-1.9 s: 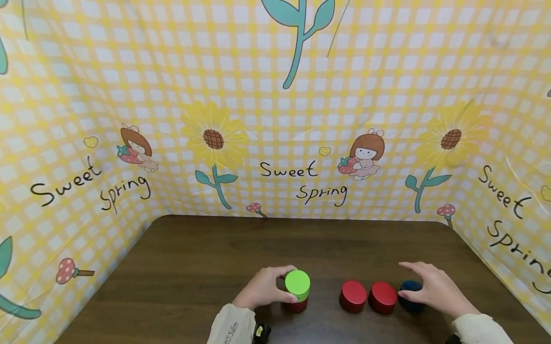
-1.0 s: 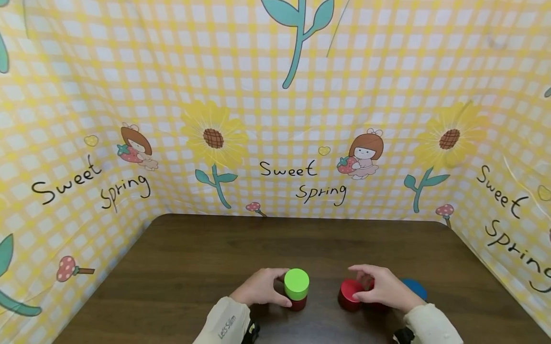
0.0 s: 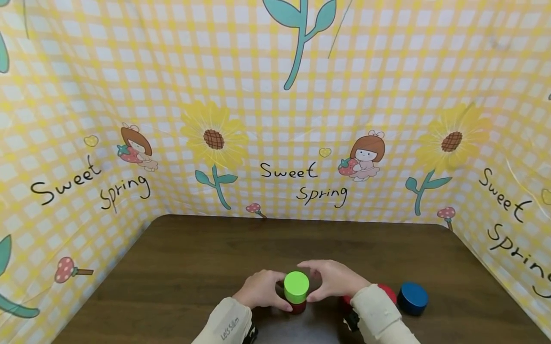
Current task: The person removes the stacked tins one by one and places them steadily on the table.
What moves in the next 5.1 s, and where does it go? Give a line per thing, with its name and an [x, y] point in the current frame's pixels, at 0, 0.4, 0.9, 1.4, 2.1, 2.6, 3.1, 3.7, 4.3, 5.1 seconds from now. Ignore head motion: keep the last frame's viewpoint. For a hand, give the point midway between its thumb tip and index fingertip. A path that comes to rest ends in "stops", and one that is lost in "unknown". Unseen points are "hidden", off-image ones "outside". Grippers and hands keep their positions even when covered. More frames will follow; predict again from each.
lime green round tin: [296, 287] [296, 286] [295, 286] [294, 287] [300, 286] [307, 285] [312, 282] [319, 282] [329, 280] [340, 280]
red round tin: [297, 308] [297, 307] [295, 307] [295, 307] [292, 300] [294, 297] stops
right hand: [293, 279] [285, 278] [282, 282] [282, 286] [288, 283] [296, 283] [300, 281] [308, 279] [317, 278] [328, 278]

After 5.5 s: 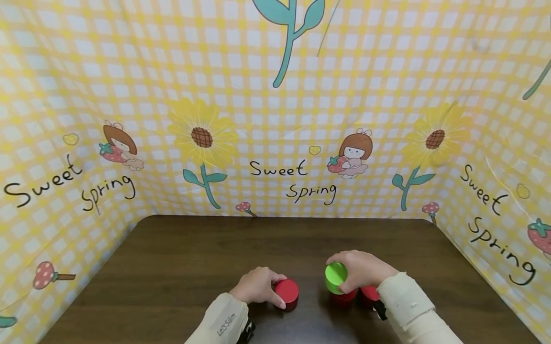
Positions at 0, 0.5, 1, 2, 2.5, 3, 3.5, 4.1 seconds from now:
lime green round tin: [336, 277] [340, 280] [346, 280] [366, 281] [379, 280] [389, 281] [399, 282] [413, 281]
right hand: [324, 275] [328, 277] [333, 279] [353, 280] [365, 278] [375, 278] [386, 278] [400, 277]

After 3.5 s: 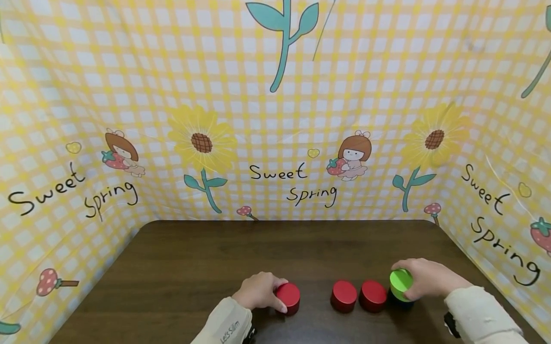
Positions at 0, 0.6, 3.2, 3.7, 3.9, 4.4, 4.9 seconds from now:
lime green round tin: [401, 284] [415, 283] [432, 292] stops
red round tin: [288, 297] [288, 297] [288, 298] [288, 298] [289, 298] [296, 295] [309, 295]
left hand: [280, 294] [279, 294] [279, 296] [280, 296] [282, 296] [288, 293] [299, 291]
right hand: [388, 280] [402, 279] [414, 286] unknown

